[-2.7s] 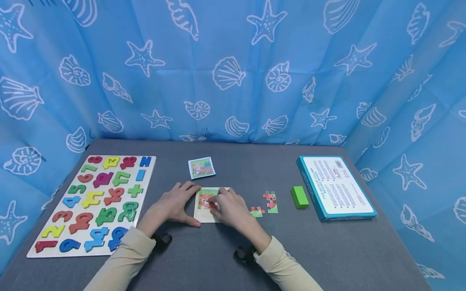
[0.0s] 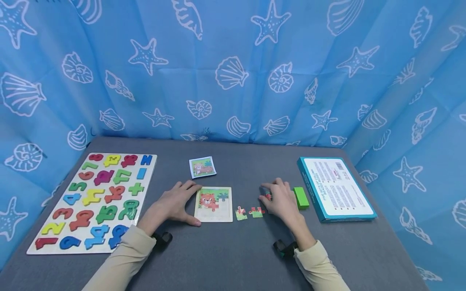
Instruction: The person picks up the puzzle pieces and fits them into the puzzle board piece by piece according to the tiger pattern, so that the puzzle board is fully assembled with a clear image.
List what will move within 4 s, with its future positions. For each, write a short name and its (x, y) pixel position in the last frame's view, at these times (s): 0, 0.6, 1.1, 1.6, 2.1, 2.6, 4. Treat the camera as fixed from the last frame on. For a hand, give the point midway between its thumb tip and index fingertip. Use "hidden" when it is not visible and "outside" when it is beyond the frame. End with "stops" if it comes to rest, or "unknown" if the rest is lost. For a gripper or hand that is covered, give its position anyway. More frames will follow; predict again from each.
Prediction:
orange and teal edge puzzle piece: (268, 196) (268, 195) (260, 193) (245, 194) (233, 196) (226, 204) (222, 203)
right hand: (263, 193) (267, 195) (261, 193) (244, 193) (231, 199) (225, 204) (221, 206)

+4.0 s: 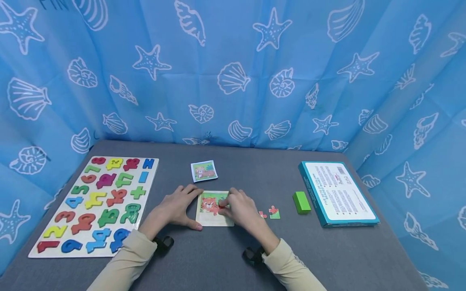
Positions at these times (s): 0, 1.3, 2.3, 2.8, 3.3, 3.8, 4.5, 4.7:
right hand: (223, 209) (224, 208) (222, 209) (217, 214) (220, 214) (248, 216) (241, 219) (242, 219)

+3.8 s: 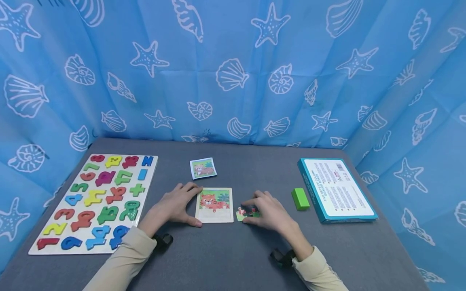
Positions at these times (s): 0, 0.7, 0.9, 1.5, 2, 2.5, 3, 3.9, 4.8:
green corner puzzle piece with tiger chest: (241, 214) (239, 215) (240, 215) (240, 215) (238, 213) (227, 212) (208, 214) (205, 215) (204, 215)
right hand: (247, 213) (240, 216) (241, 216) (241, 216) (240, 214) (229, 213) (211, 216) (207, 215) (206, 217)

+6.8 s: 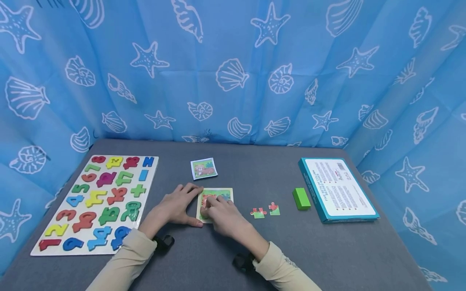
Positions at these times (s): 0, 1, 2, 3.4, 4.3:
green edge puzzle piece with tiger legs: (258, 213) hidden (255, 213) (233, 212) (220, 213)
right hand: (210, 217) (243, 209) (256, 214) (231, 215) (219, 218)

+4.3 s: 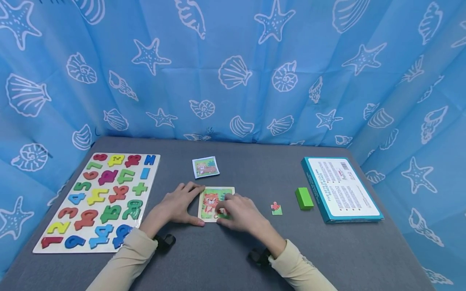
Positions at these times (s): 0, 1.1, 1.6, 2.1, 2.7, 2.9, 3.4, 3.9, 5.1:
right hand: (221, 218) (217, 217) (219, 216) (218, 215) (217, 217) (218, 217) (222, 217) (265, 206) (272, 211)

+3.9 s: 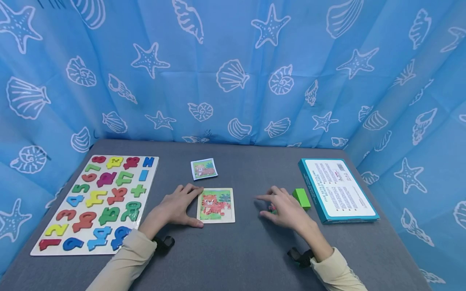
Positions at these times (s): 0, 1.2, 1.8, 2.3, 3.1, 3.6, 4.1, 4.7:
green corner puzzle piece with orange tab: (273, 209) (271, 209) (260, 206) (247, 204) (233, 210) (231, 211) stops
right hand: (262, 206) (270, 212) (259, 208) (246, 207) (231, 214) (229, 216) stops

